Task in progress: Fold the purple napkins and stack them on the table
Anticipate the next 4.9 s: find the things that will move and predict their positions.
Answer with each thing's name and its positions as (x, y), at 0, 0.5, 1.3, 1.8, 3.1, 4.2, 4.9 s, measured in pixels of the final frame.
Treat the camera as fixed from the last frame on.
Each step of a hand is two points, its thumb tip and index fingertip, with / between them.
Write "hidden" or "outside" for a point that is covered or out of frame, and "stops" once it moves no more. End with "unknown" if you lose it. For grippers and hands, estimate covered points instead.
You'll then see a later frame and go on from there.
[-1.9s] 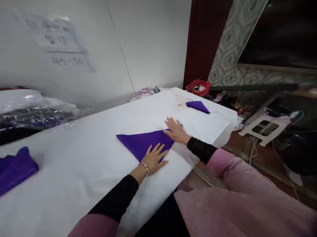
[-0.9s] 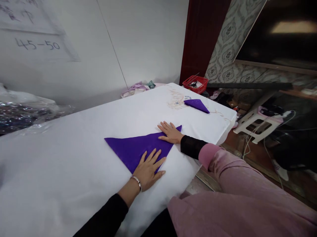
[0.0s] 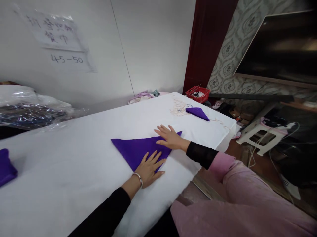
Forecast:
purple napkin: (142, 149) (142, 149) (142, 149) (142, 149) (149, 159) (152, 162) (151, 163)
left hand: (164, 172)/(166, 159) (166, 175)/(164, 159) (152, 175)/(146, 157) (143, 171)/(145, 157) (110, 153)/(112, 152) (106, 160)/(106, 158) (139, 179)/(139, 160)
right hand: (156, 143)/(154, 131) (154, 156)/(150, 145) (154, 159)/(150, 147) (147, 193)/(139, 171) (162, 201)/(146, 184) (170, 203)/(152, 187) (170, 203)/(151, 187)

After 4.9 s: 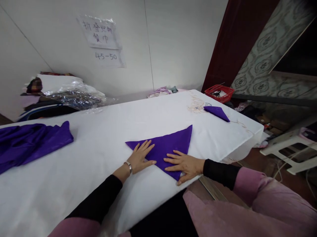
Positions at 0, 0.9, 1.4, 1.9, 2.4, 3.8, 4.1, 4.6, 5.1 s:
purple napkin: (167, 149) (148, 157) (138, 167) (143, 156) (145, 150) (150, 154) stops
left hand: (154, 162)/(155, 146) (106, 172)/(117, 163) (89, 203)/(103, 190) (115, 143)/(116, 140) (140, 127)/(138, 126) (150, 130)/(148, 131) (149, 131)/(148, 131) (150, 131)/(148, 130) (147, 139)/(148, 135)
right hand: (180, 187)/(165, 170) (170, 181)/(157, 171) (164, 189)/(156, 179) (166, 187)/(163, 179) (169, 179)/(164, 173) (153, 134)/(152, 135) (154, 134)/(153, 136) (151, 133)/(149, 133) (151, 136)/(149, 133)

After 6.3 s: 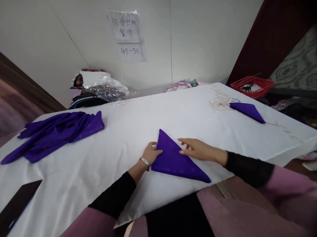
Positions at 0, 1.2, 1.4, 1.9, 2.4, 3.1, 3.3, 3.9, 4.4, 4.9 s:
purple napkin: (173, 161) (174, 157) (174, 157) (176, 157) (173, 157) (172, 159) (171, 159) (172, 159) (176, 161) (178, 156)
left hand: (163, 151)/(158, 143) (171, 161)/(172, 149) (172, 161)/(169, 145) (172, 161)/(169, 145) (161, 144)/(161, 143) (151, 164)/(152, 154) (153, 165)/(154, 154) (154, 150)/(159, 152) (166, 158)/(168, 155) (166, 152)/(166, 152)
right hand: (181, 152)/(177, 140) (172, 173)/(171, 152) (176, 170)/(177, 150) (195, 167)/(194, 148) (182, 177)/(178, 157) (153, 196)/(151, 163) (150, 196)/(149, 162) (162, 171)/(156, 156) (172, 153)/(172, 152) (174, 142)/(174, 140)

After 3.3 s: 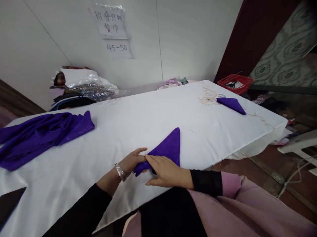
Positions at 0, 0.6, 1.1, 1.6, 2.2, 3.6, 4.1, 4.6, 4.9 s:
purple napkin: (165, 151) (167, 152) (171, 153) (172, 149) (170, 151) (171, 150) stops
left hand: (149, 159)/(148, 150) (148, 144)/(153, 146) (160, 151)/(162, 149) (160, 146)/(161, 147) (164, 132)/(165, 134) (168, 130)/(170, 132) (168, 130)/(168, 125) (169, 128)/(167, 128) (170, 127)/(167, 128)
right hand: (147, 187)/(145, 156) (157, 163)/(151, 150) (166, 146)/(166, 145) (167, 136)/(168, 135) (169, 137)/(168, 135) (171, 136)/(168, 129) (170, 135)/(167, 128) (171, 132)/(168, 123) (170, 131)/(166, 123)

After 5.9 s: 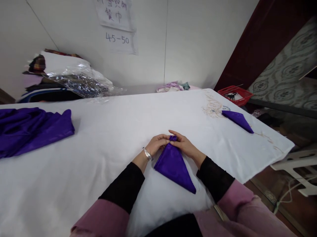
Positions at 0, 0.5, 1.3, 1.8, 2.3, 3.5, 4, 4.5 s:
purple napkin: (173, 165) (170, 157) (170, 142) (168, 149) (173, 149) stops
left hand: (170, 141)/(170, 140) (168, 136)/(164, 135) (154, 146)/(165, 140) (159, 160)/(162, 157) (168, 142)/(164, 138) (172, 140)/(169, 145) (170, 139)/(169, 138) (170, 141)/(166, 133)
right hand: (170, 143)/(168, 131) (170, 141)/(166, 135) (183, 148)/(175, 147) (176, 144)/(169, 139) (173, 139)/(169, 135) (173, 137)/(169, 134) (190, 161)/(185, 146) (189, 153)/(180, 146)

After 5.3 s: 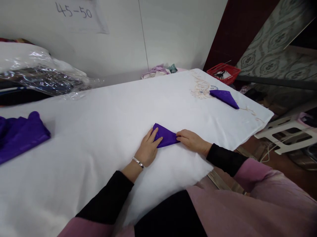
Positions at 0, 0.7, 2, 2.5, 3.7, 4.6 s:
purple napkin: (163, 136) (161, 137) (157, 143) (155, 142) (159, 155) (161, 152)
left hand: (153, 147)/(164, 138) (160, 151)/(164, 141) (160, 128)/(157, 135) (153, 127)/(156, 123) (143, 154)/(149, 147) (143, 152)/(145, 151)
right hand: (180, 140)/(175, 141) (172, 143)/(169, 141) (162, 151)/(161, 130) (164, 147)/(163, 128) (155, 161)/(156, 156) (153, 167)/(156, 162)

